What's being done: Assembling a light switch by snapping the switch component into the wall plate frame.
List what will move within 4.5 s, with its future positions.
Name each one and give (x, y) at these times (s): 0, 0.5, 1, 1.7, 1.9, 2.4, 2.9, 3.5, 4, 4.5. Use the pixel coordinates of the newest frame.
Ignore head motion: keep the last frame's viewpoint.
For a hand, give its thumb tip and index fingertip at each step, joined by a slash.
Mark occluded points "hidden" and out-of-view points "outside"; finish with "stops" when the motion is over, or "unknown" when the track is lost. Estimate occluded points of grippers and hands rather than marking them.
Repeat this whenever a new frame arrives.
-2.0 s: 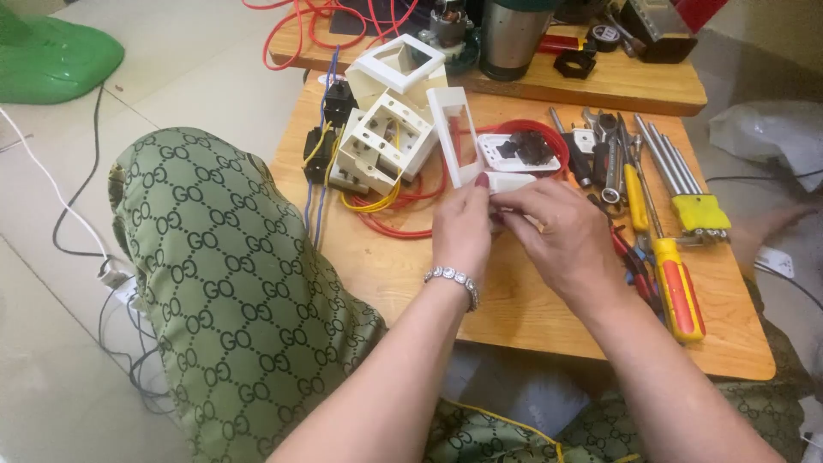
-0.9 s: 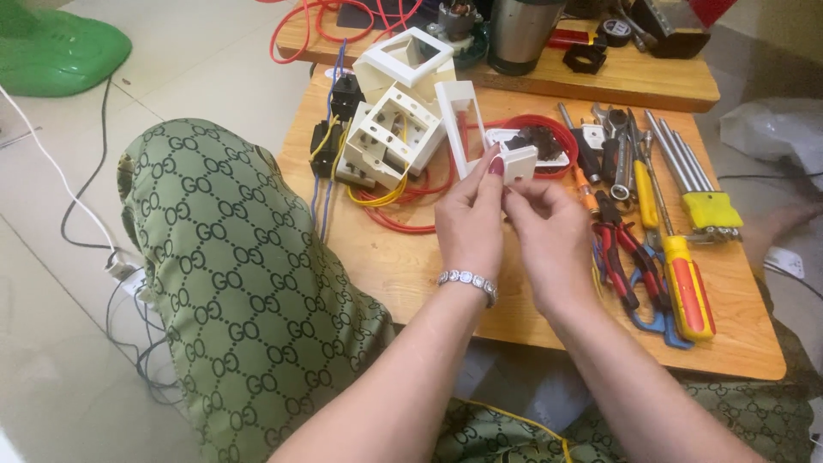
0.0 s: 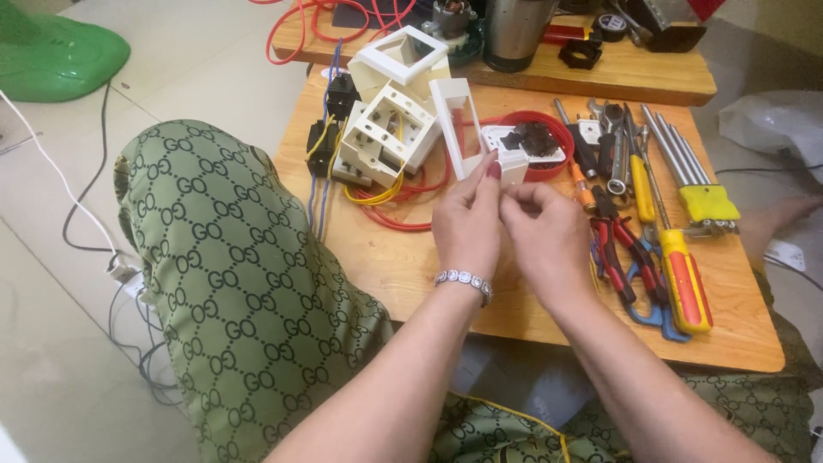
white switch mounting plate: (509, 168) (516, 188) (537, 205) (537, 205) (528, 197) (527, 202) (540, 208) (521, 229) (516, 219) (519, 177)
small crumpled white wipe: hidden (564, 165) (572, 180) (562, 183) (562, 178) (561, 167) (560, 156) hidden hidden hidden
left hand: (495, 176)/(494, 151) (467, 175)/(458, 168) (527, 219)/(523, 200) (525, 219)/(520, 200) (514, 210)/(515, 197) (520, 220)/(522, 198) (535, 233)/(528, 187) (523, 217)/(515, 191) (518, 210)/(509, 179) (520, 200)/(511, 165)
right hand: (503, 202)/(501, 201) (578, 171)/(576, 167) (579, 189)/(590, 180) (569, 189)/(574, 189) (516, 202)/(521, 196) (533, 196)/(535, 193) (572, 161)/(570, 152) (521, 189)/(519, 178) (531, 194)/(525, 175) (537, 178)/(533, 176)

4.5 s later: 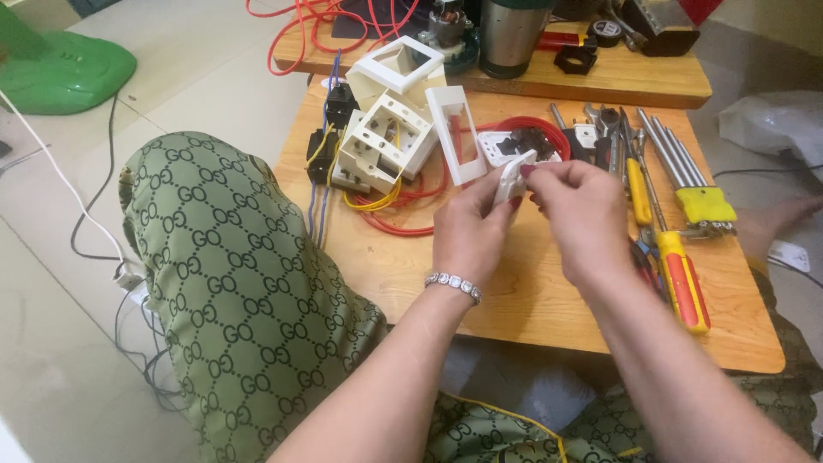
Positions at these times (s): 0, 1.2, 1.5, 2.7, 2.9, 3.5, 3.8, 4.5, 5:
white switch mounting plate: (513, 179) (514, 175) (522, 174) (516, 221) (513, 222) (521, 227) (516, 233) (527, 233) (520, 232)
left hand: (515, 201)/(506, 167) (512, 201)/(507, 167) (502, 199)/(519, 165) (517, 246)/(474, 189) (502, 226)/(465, 190) (507, 251)/(487, 206) (515, 250)/(494, 208) (514, 259)/(489, 211) (517, 251)/(492, 212)
right hand: (531, 179)/(528, 178) (534, 177)/(531, 170) (538, 177)/(539, 181) (548, 212)/(542, 199) (542, 211)/(540, 205) (537, 212)/(534, 209) (520, 217)/(514, 215) (546, 214)/(544, 211) (527, 213)/(523, 205)

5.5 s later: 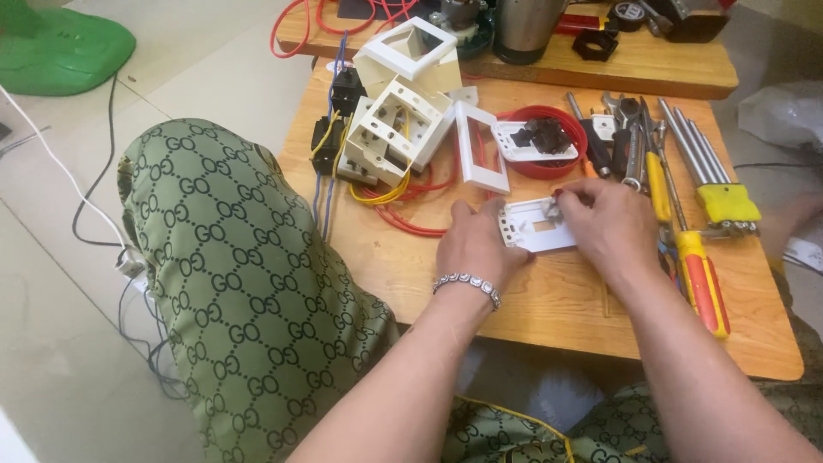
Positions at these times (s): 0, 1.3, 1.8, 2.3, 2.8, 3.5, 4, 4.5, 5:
right hand: (566, 202)/(562, 198) (545, 232)/(538, 232) (540, 242)/(531, 238) (543, 240)/(535, 238) (533, 242)/(527, 237) (574, 235)/(562, 237) (574, 233)/(568, 230) (561, 233)/(552, 231) (551, 216)/(547, 213)

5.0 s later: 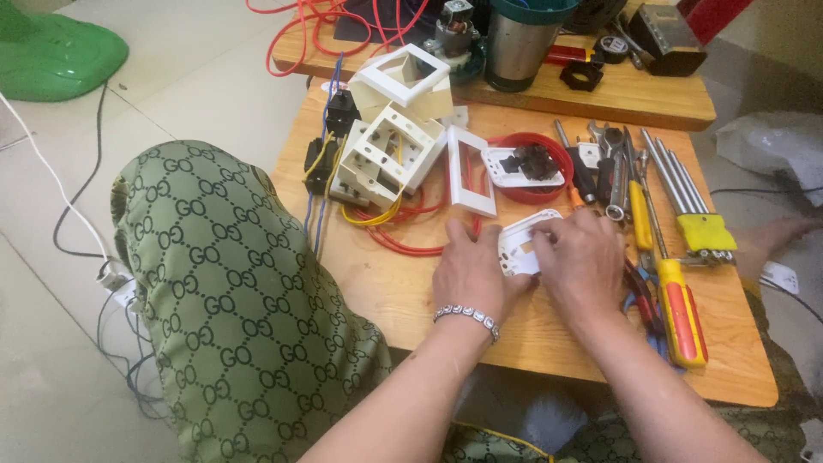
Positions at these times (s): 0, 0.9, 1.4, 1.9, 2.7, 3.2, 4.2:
white switch mounting plate: (526, 243) (525, 243) (531, 244) (528, 237) (558, 231) (544, 250) (536, 231)
left hand: (526, 279)/(494, 232) (530, 276)/(495, 230) (535, 281)/(496, 233) (529, 271)/(503, 215) (549, 277)/(562, 210) (539, 210)/(523, 203) (558, 222)/(513, 153)
right hand: (541, 235)/(538, 233) (536, 226)/(535, 226) (547, 218)/(549, 216) (546, 226)/(548, 221) (575, 214)/(577, 211) (541, 222)/(538, 214) (528, 200)/(529, 194)

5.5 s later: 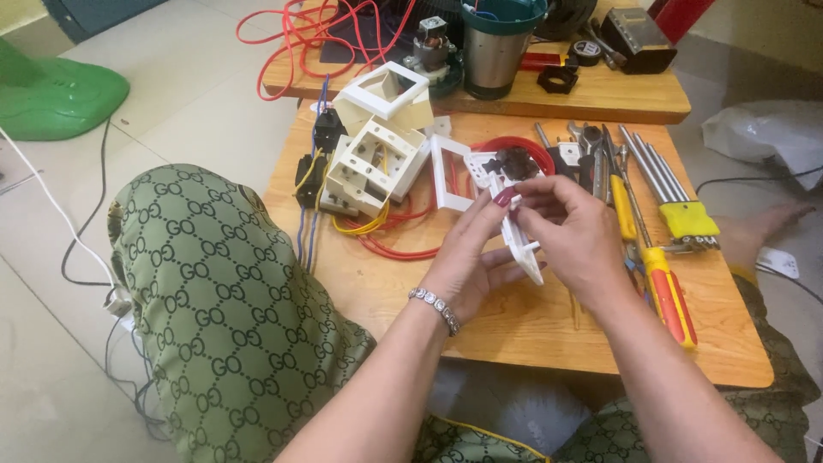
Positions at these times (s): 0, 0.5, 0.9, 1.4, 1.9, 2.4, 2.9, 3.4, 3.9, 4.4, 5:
left hand: (508, 192)/(497, 186) (509, 188)/(497, 182) (516, 195)/(499, 183) (546, 215)/(517, 175) (502, 186)/(487, 179) (549, 219)/(515, 170) (523, 192)/(498, 171) (530, 201)/(504, 170) (531, 201)/(509, 170) (524, 198)/(502, 174) (536, 207)/(512, 174)
right hand: (521, 216)/(516, 190) (521, 217)/(515, 194) (515, 221)/(508, 198) (532, 208)/(537, 188) (514, 218)/(515, 200) (532, 213)/(526, 205) (521, 217)/(522, 199) (526, 214)/(522, 202) (525, 212)/(534, 191) (525, 215)/(521, 200) (526, 204)/(525, 200)

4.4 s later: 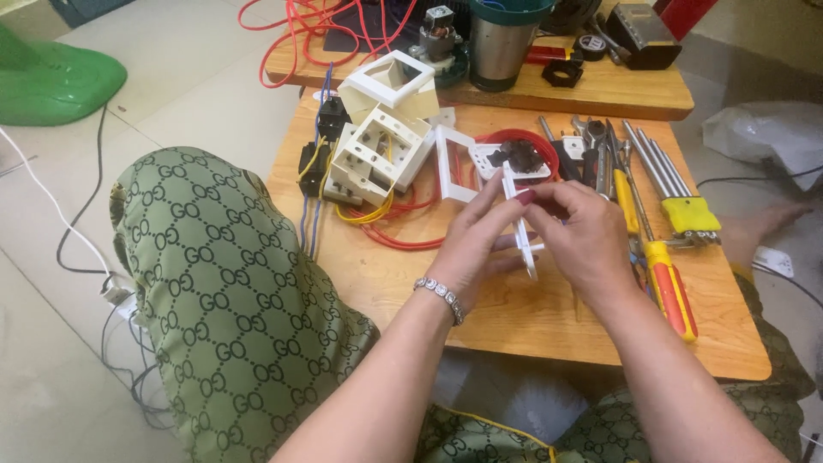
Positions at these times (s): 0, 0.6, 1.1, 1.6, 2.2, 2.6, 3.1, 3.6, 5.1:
white switch mounting plate: (518, 220) (520, 224) (496, 213) (514, 216) (512, 212) (514, 213) (508, 216) (503, 214) (515, 218)
left hand: (531, 192)/(506, 169) (542, 202)/(517, 169) (478, 168)/(504, 187) (520, 188)/(511, 176) (502, 177)/(504, 177) (515, 182)/(508, 170) (498, 178)/(496, 178) (494, 174)/(500, 175) (511, 181)/(503, 166)
right hand: (529, 211)/(525, 195) (530, 200)/(529, 197) (540, 183)/(557, 160) (529, 195)/(530, 183) (555, 179)/(556, 168) (535, 188)/(529, 168) (521, 197)/(512, 187) (520, 198)/(510, 189) (525, 198)/(525, 187)

